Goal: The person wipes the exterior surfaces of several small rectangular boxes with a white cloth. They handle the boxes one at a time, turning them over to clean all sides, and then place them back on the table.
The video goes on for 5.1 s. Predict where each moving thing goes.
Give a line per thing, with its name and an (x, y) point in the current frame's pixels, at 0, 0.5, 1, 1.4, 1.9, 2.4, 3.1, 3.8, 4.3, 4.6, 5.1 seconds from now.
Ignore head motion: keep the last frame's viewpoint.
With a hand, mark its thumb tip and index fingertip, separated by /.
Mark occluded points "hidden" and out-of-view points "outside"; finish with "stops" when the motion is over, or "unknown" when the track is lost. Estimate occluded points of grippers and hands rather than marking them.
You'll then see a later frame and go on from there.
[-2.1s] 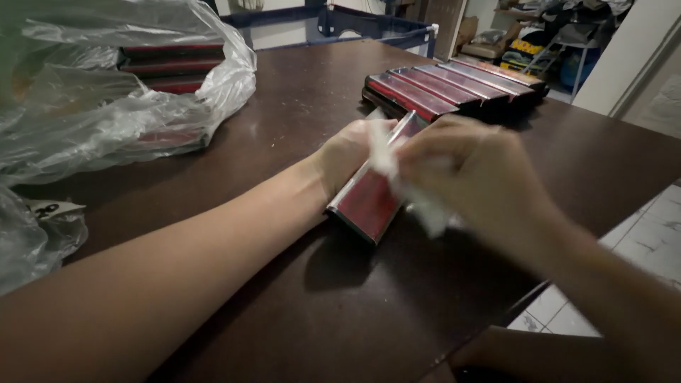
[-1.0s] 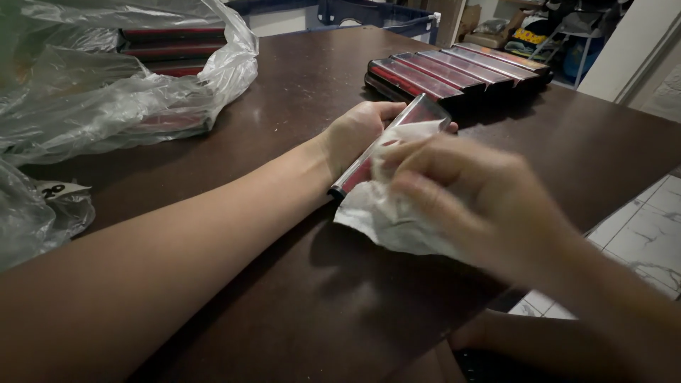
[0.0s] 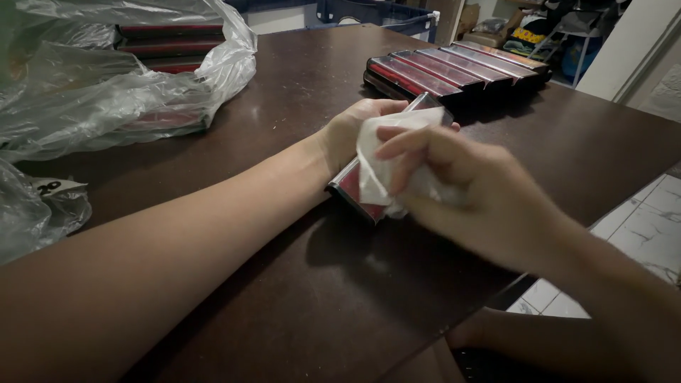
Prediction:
white cloth: (392, 160) (411, 187) (389, 163) (390, 167) (405, 165) (398, 170) (444, 151) (425, 142) (423, 137) (408, 177) (407, 176)
right hand: (405, 189)/(392, 159) (420, 192)/(396, 168) (400, 230)/(383, 149) (419, 233)/(381, 167) (455, 199)/(384, 163) (452, 203)/(387, 177) (460, 166)/(417, 133) (438, 165)/(396, 132) (433, 146)/(403, 128) (440, 197)/(381, 163) (438, 206)/(384, 168)

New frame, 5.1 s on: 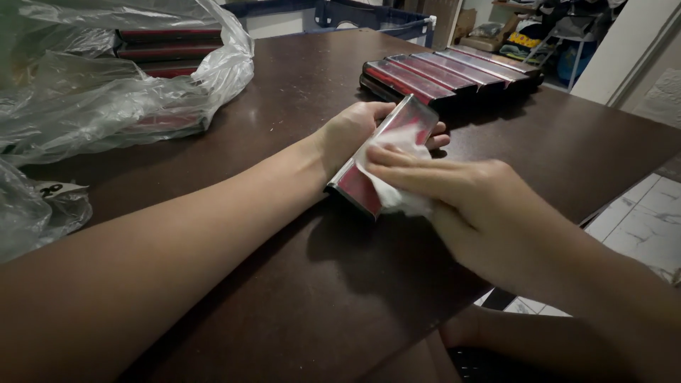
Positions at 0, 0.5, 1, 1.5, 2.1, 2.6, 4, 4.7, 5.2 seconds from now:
white cloth: (397, 173) (405, 189) (430, 187) (454, 162) (440, 152) (427, 175) (440, 146) (408, 200) (419, 202)
left hand: (397, 115)/(430, 126) (396, 113)/(429, 125) (409, 114)/(440, 126) (405, 125)/(429, 122) (404, 115)/(428, 124) (415, 119)/(427, 128) (407, 112)/(434, 123) (408, 115)/(442, 128) (401, 114)/(441, 127)
right hand: (427, 203)/(374, 166) (451, 188)/(384, 165) (437, 185)/(384, 162) (466, 169)/(407, 136) (441, 154)/(405, 124) (417, 163)/(387, 126) (444, 156)/(412, 129) (418, 198)/(379, 158) (434, 207)/(397, 172)

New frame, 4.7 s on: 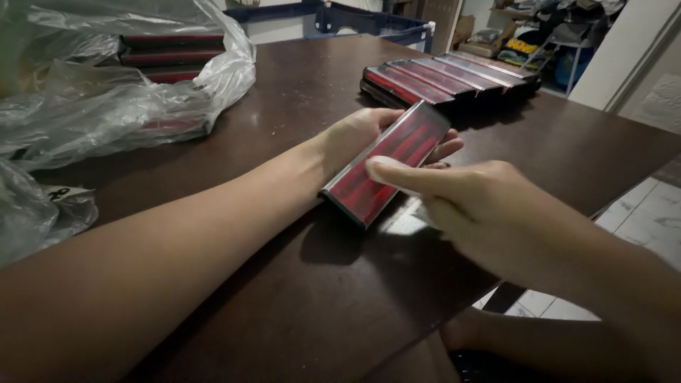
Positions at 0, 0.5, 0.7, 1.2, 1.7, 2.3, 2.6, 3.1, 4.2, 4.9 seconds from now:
white cloth: (410, 204) (420, 207) (460, 161) (456, 159) (449, 156) (443, 161) (455, 173) (448, 172) (457, 157) (399, 205)
right hand: (420, 202)/(380, 163) (435, 211)/(398, 176) (463, 152)/(430, 130) (455, 159)/(427, 130) (450, 160)/(426, 129) (447, 167)/(420, 141) (448, 181)/(418, 148) (452, 176)/(424, 145) (460, 156)/(425, 129) (415, 207)/(372, 170)

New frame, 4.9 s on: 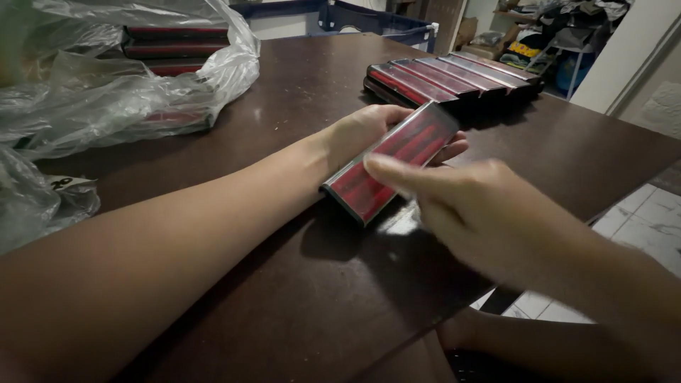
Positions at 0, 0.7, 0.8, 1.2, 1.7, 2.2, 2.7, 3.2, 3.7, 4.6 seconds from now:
black box with clear lid and red lining: (390, 163) (389, 161) (389, 162) (391, 159) (392, 184) (391, 173) (387, 173) (384, 175) (386, 167) (390, 175)
white cloth: (406, 202) (463, 154) (449, 145) (458, 162) (454, 172) (435, 160) (453, 135) (435, 138) (430, 134) (460, 127)
left hand: (417, 114)/(455, 131) (411, 115)/(441, 129) (409, 113)/(434, 125) (400, 105)/(432, 124) (416, 88)/(435, 107) (446, 114)/(468, 148) (433, 108)/(454, 137) (427, 111)/(445, 127) (426, 111)/(437, 131) (431, 113)/(452, 132)
right hand: (423, 204)/(380, 166) (468, 154)/(440, 122) (448, 156)/(424, 126) (467, 158)/(441, 120) (434, 203)/(416, 142) (455, 184)/(412, 134) (457, 162)/(428, 121) (450, 150)/(422, 128) (446, 167)/(421, 129) (458, 150)/(453, 129)

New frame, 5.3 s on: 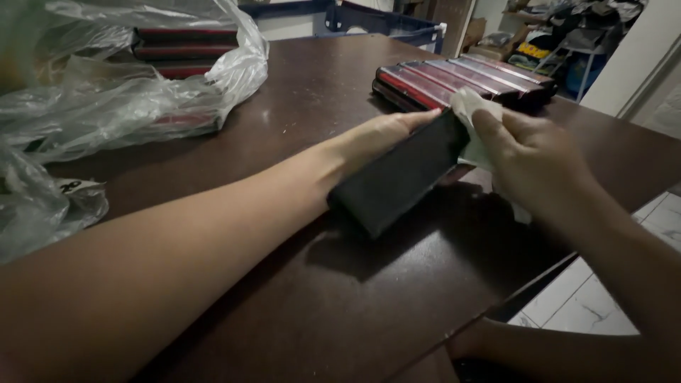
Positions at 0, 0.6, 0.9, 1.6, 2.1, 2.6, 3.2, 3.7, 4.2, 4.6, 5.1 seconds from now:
white cloth: (478, 130) (468, 169) (429, 219) (442, 150) (378, 200) (374, 256) (480, 166) (458, 152) (436, 163) (463, 150) (472, 140)
left hand: (440, 116)/(463, 137) (439, 113)/(465, 132) (427, 124)/(453, 139) (441, 117)/(466, 124) (426, 117)/(453, 144) (428, 120)/(457, 141) (429, 127)/(457, 145) (432, 149)/(460, 131) (438, 111)/(458, 144) (431, 124)/(454, 135) (427, 122)/(454, 135)
right hand: (482, 119)/(473, 131) (473, 164)/(460, 169) (455, 206)/(441, 211) (447, 179)/(448, 183) (404, 218)/(381, 198) (412, 264)/(377, 240) (472, 188)/(472, 197) (459, 161)/(448, 144) (441, 189)/(430, 170) (470, 147)/(451, 141) (490, 137)/(478, 146)

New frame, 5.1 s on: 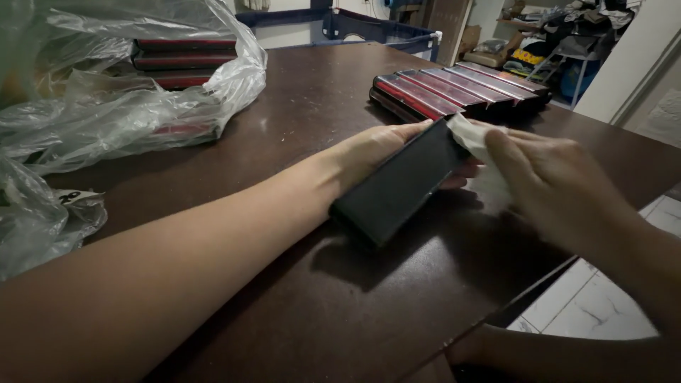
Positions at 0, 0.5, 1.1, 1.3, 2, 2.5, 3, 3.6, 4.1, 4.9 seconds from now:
black box with clear lid and red lining: (402, 182) (406, 181) (398, 179) (396, 177) (429, 163) (442, 162) (437, 164) (435, 163) (439, 163) (445, 162)
white cloth: (477, 146) (447, 173) (463, 156) (448, 159) (403, 185) (410, 196) (455, 207) (513, 174) (505, 165) (449, 159)
left hand: (432, 128)/(459, 141) (440, 116)/(467, 149) (417, 128)/(441, 144) (433, 122)/(450, 140) (428, 117)/(452, 136) (425, 126)/(438, 148) (458, 120)/(479, 160) (442, 122)/(479, 154) (445, 121)/(480, 149) (452, 116)/(476, 150)
right hand: (495, 143)/(483, 151) (453, 184)/(437, 167) (439, 207)/(440, 155) (425, 200)/(428, 155) (405, 226)/(376, 187) (397, 225)/(386, 212) (459, 194)/(450, 216) (520, 152)/(518, 181) (500, 144)/(487, 153) (452, 180)/(448, 182)

